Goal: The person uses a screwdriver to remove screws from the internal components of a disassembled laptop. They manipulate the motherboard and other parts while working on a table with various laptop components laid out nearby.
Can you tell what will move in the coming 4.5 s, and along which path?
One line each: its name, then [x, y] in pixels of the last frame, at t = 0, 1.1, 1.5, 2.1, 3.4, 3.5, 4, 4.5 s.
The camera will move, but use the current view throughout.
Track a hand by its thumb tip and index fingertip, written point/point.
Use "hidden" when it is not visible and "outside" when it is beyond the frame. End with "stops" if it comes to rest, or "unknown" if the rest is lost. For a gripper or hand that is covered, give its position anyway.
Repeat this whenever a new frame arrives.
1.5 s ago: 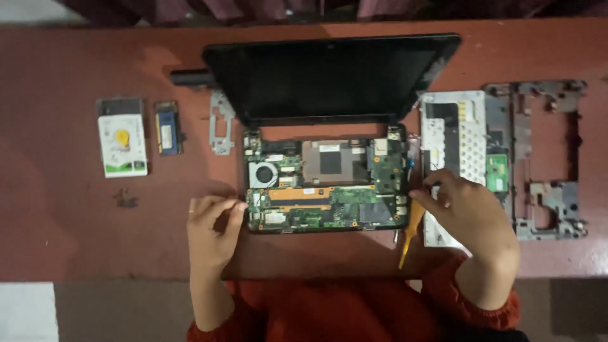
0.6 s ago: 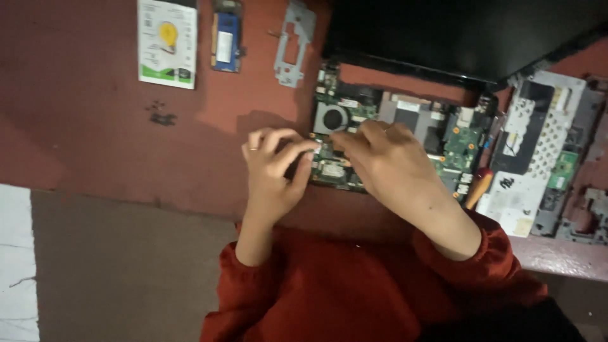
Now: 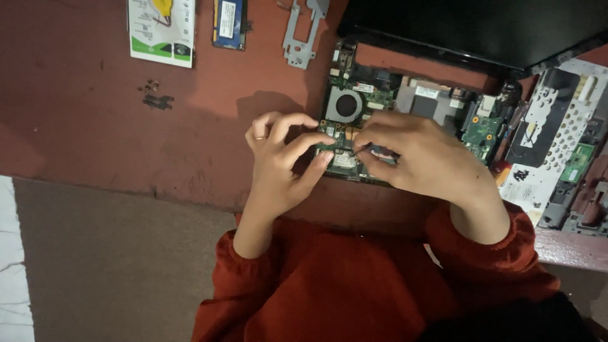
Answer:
thin black antenna wire: [352, 143] [347, 143] [346, 142] [346, 141] [348, 139] [348, 140] [345, 138] [340, 130]
right hand: [360, 156]/[355, 153] [357, 155]/[356, 151] [353, 156]/[355, 149] [352, 154]/[355, 154] [353, 152]/[357, 155] [351, 153]/[355, 154] [346, 154]/[355, 156] [353, 150]/[358, 153]

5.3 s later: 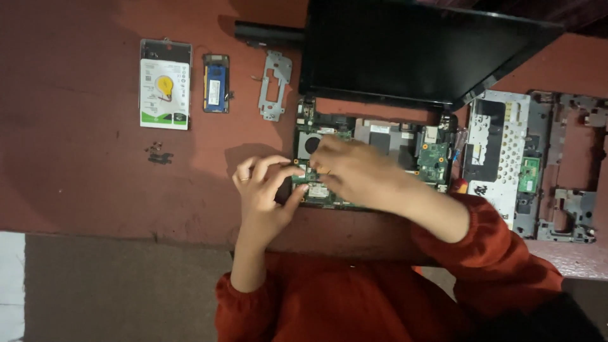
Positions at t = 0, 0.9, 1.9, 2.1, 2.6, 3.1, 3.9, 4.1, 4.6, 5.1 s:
left hand: [307, 184]/[302, 174] [307, 185]/[296, 176] [306, 184]/[296, 174] [307, 185]/[296, 175] [307, 185]/[296, 175] [306, 185]/[295, 177] [334, 186]/[306, 165] [315, 160]/[307, 167] [330, 159]/[335, 138] [324, 163]/[326, 140]
right hand: [323, 180]/[320, 172] [309, 181]/[314, 176] [317, 186]/[317, 181] [316, 183]/[321, 182] [314, 182]/[314, 182] [312, 183]/[318, 180] [374, 189]/[376, 173] [363, 212]/[358, 203] [353, 215]/[350, 211] [352, 214]/[349, 211]

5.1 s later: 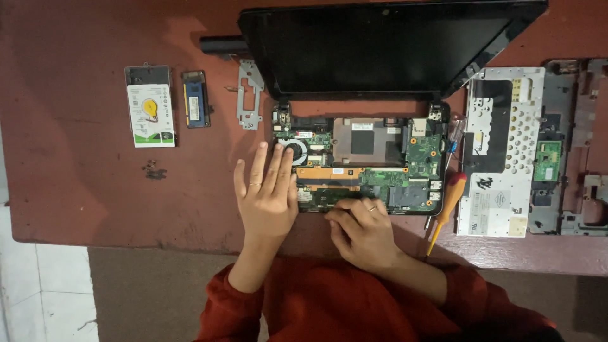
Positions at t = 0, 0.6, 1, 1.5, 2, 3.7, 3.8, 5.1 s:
yellow screwdriver with red cap: [447, 211] [447, 211] [447, 211] [447, 211] [447, 211] hidden hidden outside
tiny screw: hidden hidden hidden hidden hidden [127, 169] [128, 171] outside
left hand: [292, 173]/[291, 150] [296, 177]/[292, 150] [301, 187]/[298, 153] [282, 196]/[262, 167] [284, 193]/[273, 177] [127, 172]/[126, 168] [124, 170]/[124, 168] outside
right hand: [332, 219]/[330, 216] [333, 219]/[330, 217] [334, 219]/[328, 217] [386, 194]/[380, 195] [507, 130]/[502, 120] [589, 182]/[565, 162] [546, 201]/[530, 175] outside

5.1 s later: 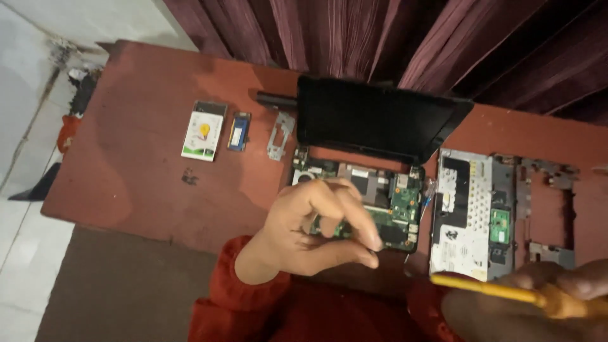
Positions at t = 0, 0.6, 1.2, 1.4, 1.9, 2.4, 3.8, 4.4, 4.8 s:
yellow screwdriver with red cap: [551, 301] [513, 305] [532, 205] [509, 161] [477, 151] [459, 149] [447, 154] [453, 156] [451, 158]
tiny screw: [379, 252] [386, 261] [437, 173] [434, 161] [431, 148] [427, 147] hidden hidden hidden
left hand: [375, 257]/[333, 229] [385, 269]/[341, 244] [407, 220]/[400, 173] [412, 212]/[409, 191] [417, 210]/[411, 173] [412, 206]/[409, 168] [445, 170]/[458, 161] [444, 169]/[454, 163] [442, 169]/[462, 161]
right hand: [604, 323]/[564, 280] [568, 340]/[539, 295] [570, 231]/[573, 210] [518, 156]/[564, 143] [478, 152]/[510, 135] [459, 153]/[477, 137] [463, 157]/[457, 144] [446, 147]/[475, 149] [462, 160]/[461, 149]

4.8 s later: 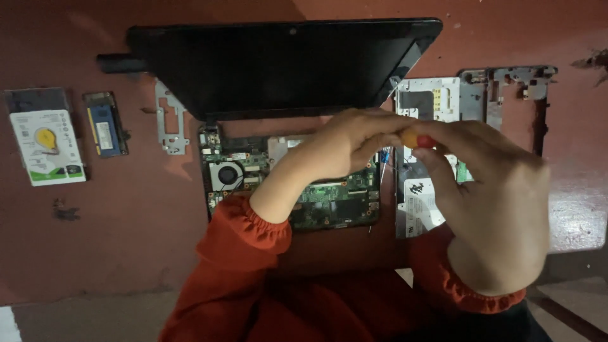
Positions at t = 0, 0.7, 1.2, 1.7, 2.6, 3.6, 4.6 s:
yellow screwdriver with red cap: [407, 138] [417, 132] [407, 147] [316, 200] [272, 165] [332, 189] [385, 323]
tiny screw: hidden hidden hidden hidden [35, 207] [4, 211] [214, 326]
left hand: [397, 143]/[422, 129] [399, 137]/[391, 138] [319, 219]/[315, 184] [47, 241]/[41, 241] [29, 210]/[34, 208] outside/[13, 217] [203, 311]/[182, 314]
right hand: [423, 141]/[420, 125] [408, 114]/[427, 131] [409, 134]/[428, 133] [322, 198]/[345, 178] [268, 153]/[291, 147] [343, 180]/[356, 171] outside

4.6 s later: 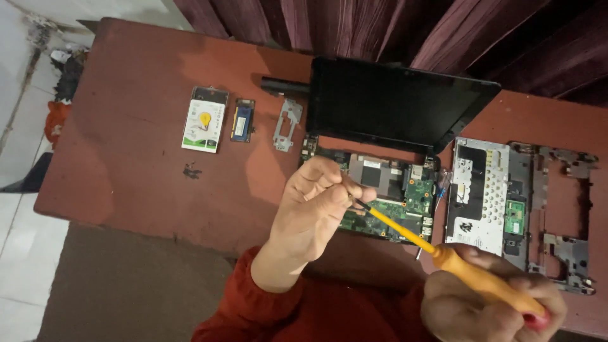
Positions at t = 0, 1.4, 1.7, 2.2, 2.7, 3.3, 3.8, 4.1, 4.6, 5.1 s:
yellow screwdriver with red cap: [451, 261] [512, 165] [477, 150] [467, 146] [461, 142] [465, 141] [473, 151] [463, 143] [465, 143] [459, 141]
tiny screw: [352, 198] [451, 144] [433, 141] [430, 139] [436, 139] hidden hidden hidden hidden hidden
left hand: [345, 190]/[339, 181] [409, 195]/[403, 182] [407, 203]/[404, 193] [405, 200]/[403, 193] [407, 193]/[405, 182] [450, 152]/[459, 150] [458, 157]/[460, 146] [451, 155]/[463, 149] [451, 151]/[451, 144] [444, 153]/[454, 144]
right hand: [520, 302]/[524, 281] [531, 179]/[585, 160] [481, 157]/[519, 139] [470, 149]/[497, 135] [481, 147]/[479, 131] [474, 148]/[488, 125] [470, 131]/[492, 157] [481, 147]/[477, 130] [452, 138]/[473, 128] [462, 140]/[465, 128]

